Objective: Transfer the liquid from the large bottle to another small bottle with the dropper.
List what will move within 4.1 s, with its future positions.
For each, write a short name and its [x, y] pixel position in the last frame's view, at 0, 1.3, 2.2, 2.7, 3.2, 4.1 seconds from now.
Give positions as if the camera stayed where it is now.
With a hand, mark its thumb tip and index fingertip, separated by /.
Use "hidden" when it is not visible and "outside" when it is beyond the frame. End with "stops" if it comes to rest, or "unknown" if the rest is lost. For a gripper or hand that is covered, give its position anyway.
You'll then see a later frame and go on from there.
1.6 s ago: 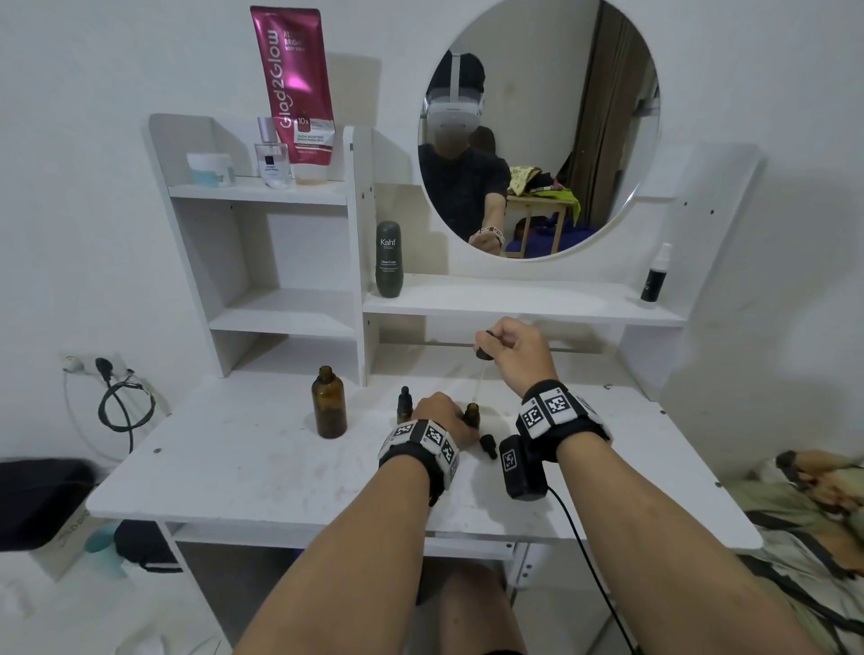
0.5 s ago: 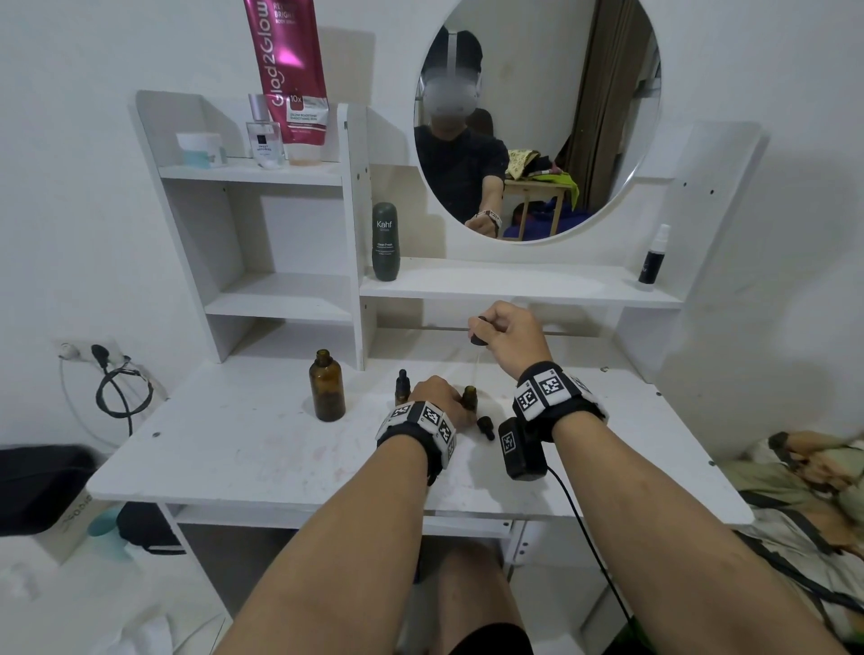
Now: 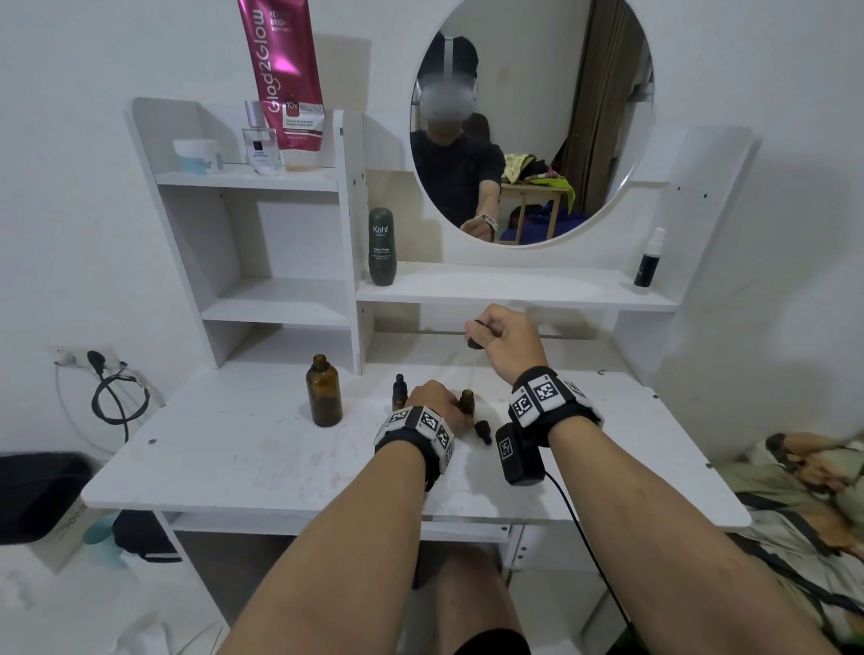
large glass dropper with black cap: [475, 342] [459, 291] [320, 295] [319, 354] [318, 356] [316, 313]
left hand: [463, 400]/[448, 428] [456, 423]/[445, 406] [343, 407]/[325, 398] stops
right hand: [468, 325]/[474, 338] [452, 272]/[456, 278] [312, 275]/[317, 277] [304, 349]/[313, 348] [309, 347]/[315, 353] [307, 296]/[311, 302]

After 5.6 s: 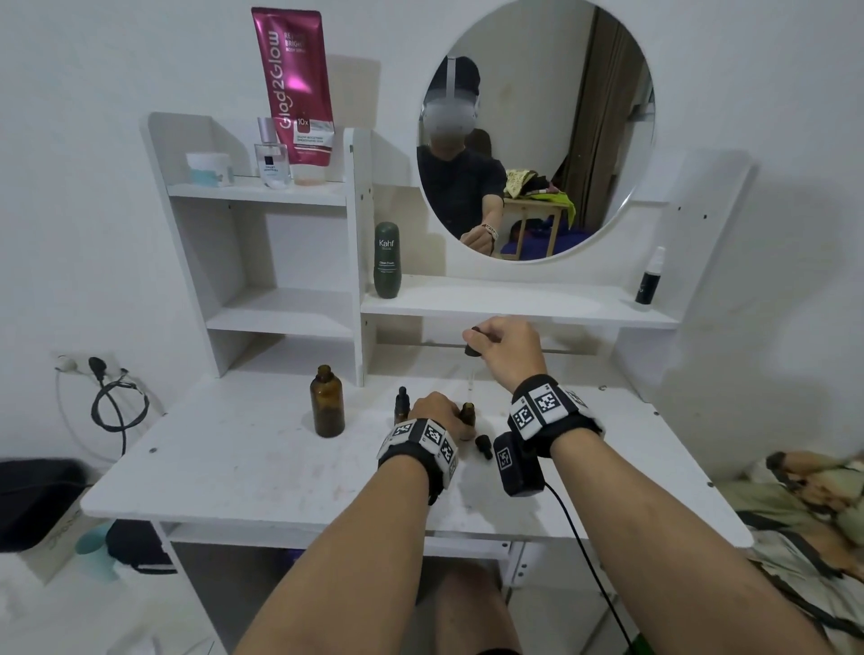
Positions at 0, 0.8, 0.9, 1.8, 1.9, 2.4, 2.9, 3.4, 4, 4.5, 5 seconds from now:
large glass dropper with black cap: [473, 350] [473, 356] [471, 355] [470, 360] [471, 358] [473, 338] [363, 291] [322, 314] [322, 368] [323, 367] [356, 274]
left hand: [467, 420]/[457, 435] [465, 409]/[454, 427] [465, 414]/[454, 427] [464, 408]/[451, 438] [464, 408]/[451, 438] [469, 419]/[452, 442] [355, 438]/[333, 445] [348, 420]/[326, 412] [344, 422]/[326, 412] [346, 422]/[325, 412] [357, 421]/[315, 394]
right hand: [468, 332]/[468, 341] [468, 339]/[472, 349] [465, 339]/[469, 347] [464, 345]/[465, 354] [466, 343]/[467, 352] [470, 320]/[469, 327] [359, 275]/[359, 274] [315, 295]/[317, 298] [316, 356]/[320, 363] [316, 354]/[318, 361] [352, 257]/[351, 258]

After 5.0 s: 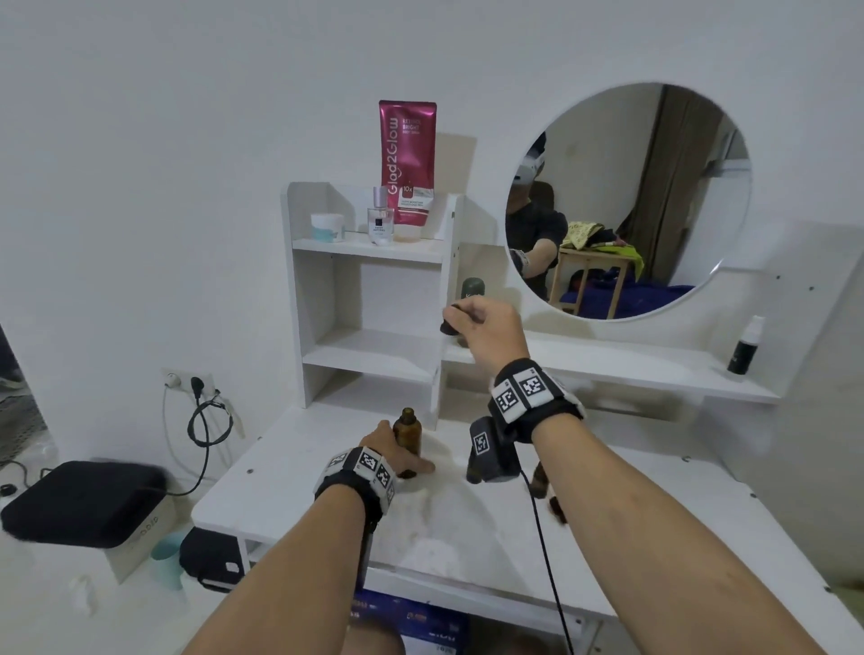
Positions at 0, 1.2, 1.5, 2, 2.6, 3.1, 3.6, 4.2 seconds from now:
large glass dropper with black cap: [450, 327] [558, 411] [559, 409] [554, 411] [556, 413] [558, 413] [534, 345] [416, 361]
left hand: [434, 466]/[393, 433] [546, 487]/[527, 482] [544, 486]/[526, 481] [543, 486]/[526, 482] [545, 487]/[527, 483] [546, 488]/[527, 483] [527, 485]/[505, 489] [418, 446]/[403, 436]
right hand: [448, 311]/[446, 311] [556, 394]/[554, 401] [558, 392]/[556, 401] [553, 394]/[552, 402] [556, 394]/[553, 405] [563, 398]/[555, 408] [540, 330]/[532, 332] [413, 344]/[412, 347]

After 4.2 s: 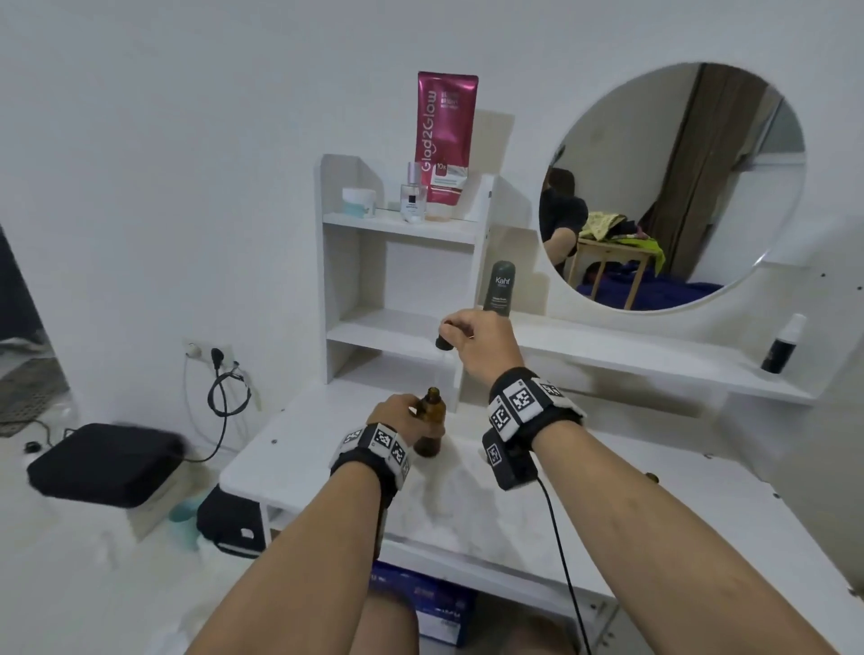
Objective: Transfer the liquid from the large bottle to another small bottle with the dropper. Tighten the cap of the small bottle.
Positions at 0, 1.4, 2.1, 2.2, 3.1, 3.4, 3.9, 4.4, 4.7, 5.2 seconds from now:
large glass dropper with black cap: [444, 342] [432, 391] stops
small black dropper cap: hidden [583, 495] [589, 428] [585, 429] [567, 450] stops
left hand: [440, 427]/[425, 417] [573, 482]/[559, 470] [563, 471]/[552, 472] [565, 471]/[551, 473] [565, 472]/[557, 475] [563, 464]/[549, 475] [562, 460]/[544, 476] [556, 460]/[541, 478] [550, 463]/[540, 478] [560, 457]/[543, 489]
right hand: [443, 325]/[442, 328] [586, 497]/[596, 491] [595, 431]/[591, 423] [591, 434]/[587, 424] [565, 456]/[576, 453] [553, 449]/[555, 424] [555, 451]/[573, 451] [558, 454]/[576, 452] [561, 453]/[568, 452] [554, 430]/[563, 397]

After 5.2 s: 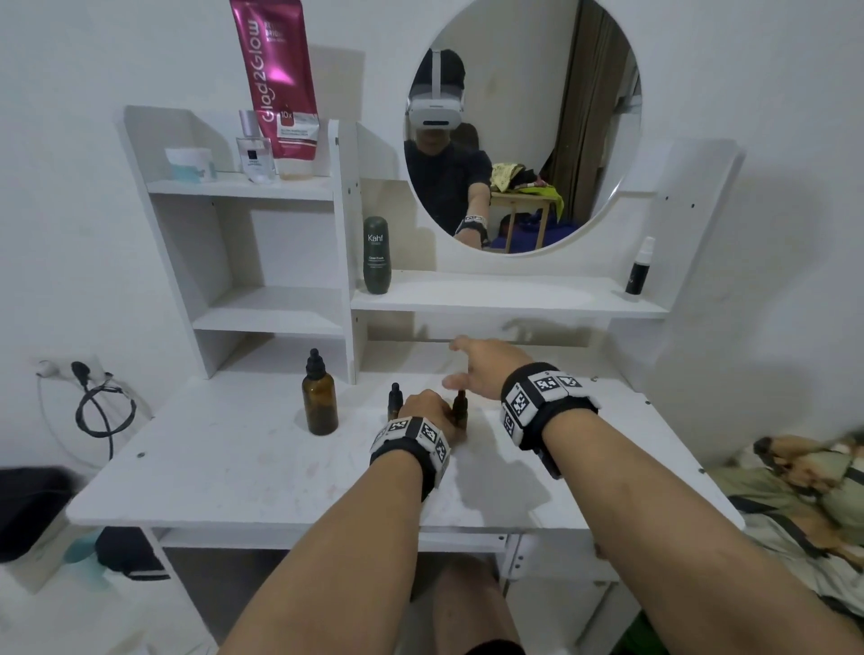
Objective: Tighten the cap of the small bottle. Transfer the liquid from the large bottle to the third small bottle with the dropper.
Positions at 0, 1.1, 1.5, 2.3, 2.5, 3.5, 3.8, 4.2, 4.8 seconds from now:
large glass dropper with black cap: [315, 366] [320, 363] [318, 365] [318, 365] [318, 366] [393, 265] [517, 283] [561, 334] [555, 353]
left hand: [457, 406]/[444, 441] [334, 414]/[320, 403] [333, 413]/[319, 400] [334, 414]/[320, 402] [333, 416]/[320, 405] [347, 407]/[288, 373] [449, 320]/[425, 309] [542, 423]/[515, 400] [544, 431]/[530, 431]
right hand: [443, 382]/[453, 348] [308, 364]/[315, 356] [310, 360]/[311, 359] [309, 358]/[312, 353] [311, 357]/[312, 358] [389, 248]/[388, 250] [513, 265]/[510, 270] [554, 319]/[555, 327] [551, 340]/[552, 348]

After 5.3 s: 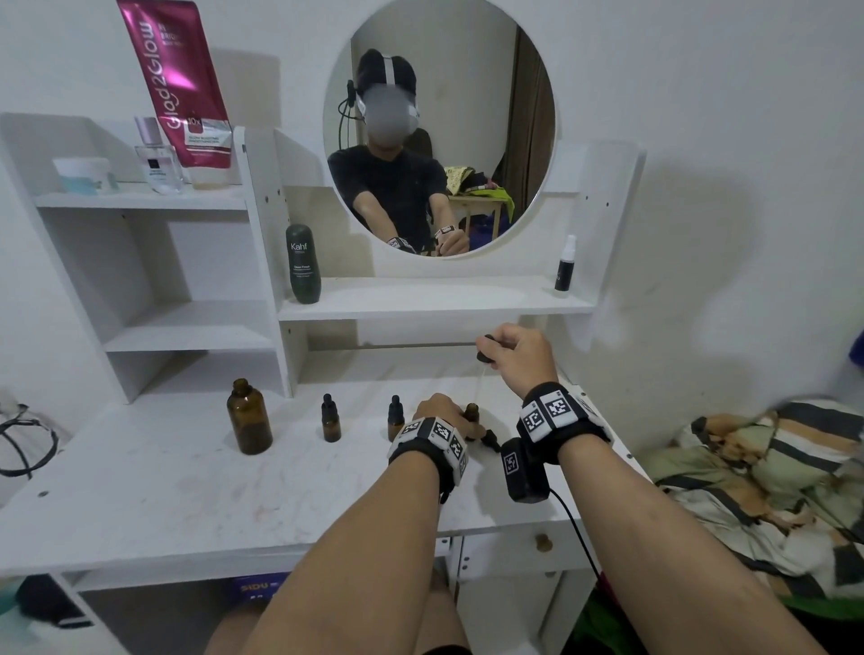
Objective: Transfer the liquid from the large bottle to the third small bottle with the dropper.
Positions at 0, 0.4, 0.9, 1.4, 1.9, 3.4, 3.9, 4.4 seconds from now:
large glass dropper with black cap: [486, 355] [483, 354] [484, 355] [484, 348] [378, 301] [238, 382] stops
left hand: [481, 431]/[467, 431] [480, 431]/[465, 431] [480, 431]/[466, 432] [485, 434]/[469, 436] [390, 466]/[380, 475] [270, 427]/[250, 423] stops
right hand: [481, 341]/[482, 352] [480, 338]/[481, 349] [479, 339]/[480, 350] [478, 333]/[481, 343] [372, 287]/[375, 295] [229, 371]/[232, 379] stops

